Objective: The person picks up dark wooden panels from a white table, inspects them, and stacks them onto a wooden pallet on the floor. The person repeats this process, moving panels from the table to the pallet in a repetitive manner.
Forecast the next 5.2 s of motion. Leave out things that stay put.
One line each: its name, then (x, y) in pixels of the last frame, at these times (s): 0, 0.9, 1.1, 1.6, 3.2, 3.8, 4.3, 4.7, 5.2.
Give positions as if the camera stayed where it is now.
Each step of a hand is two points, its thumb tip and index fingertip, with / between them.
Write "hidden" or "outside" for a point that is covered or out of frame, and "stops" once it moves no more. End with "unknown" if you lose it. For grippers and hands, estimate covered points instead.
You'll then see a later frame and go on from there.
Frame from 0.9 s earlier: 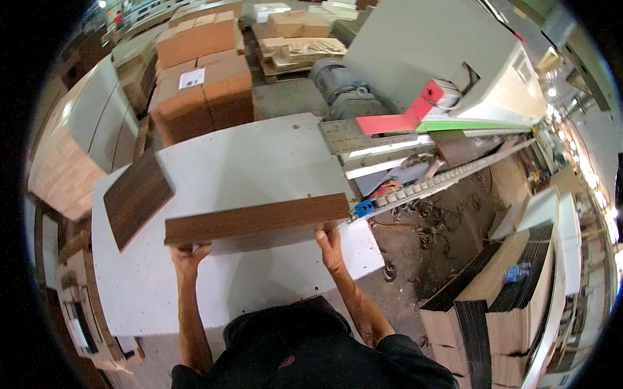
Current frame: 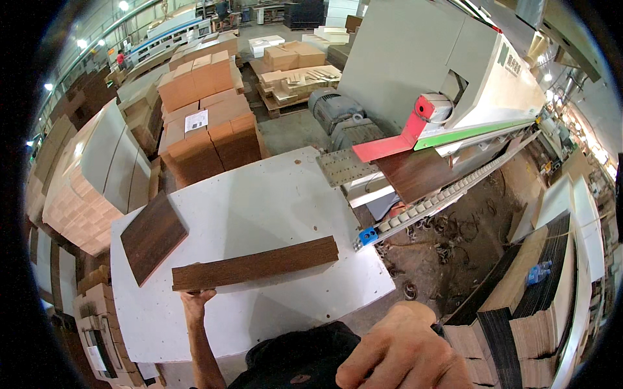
single dark wooden panel: (417, 172) (357, 186) (326, 194) (275, 212) hidden hidden hidden hidden hidden
left hand: (216, 292)/(200, 272) (221, 295)/(203, 273) (220, 294)/(204, 274) (223, 295)/(196, 263) (223, 295)/(185, 260) (231, 296)/(207, 276) (230, 297)/(201, 273) (211, 294)/(199, 281) (228, 296)/(212, 280)
right hand: outside (395, 177)/(403, 175) (375, 182)/(374, 181) (337, 219)/(334, 211) (318, 267)/(330, 239) (325, 257)/(343, 242) (323, 263)/(332, 244) (312, 261)/(320, 232) (320, 261)/(330, 243)

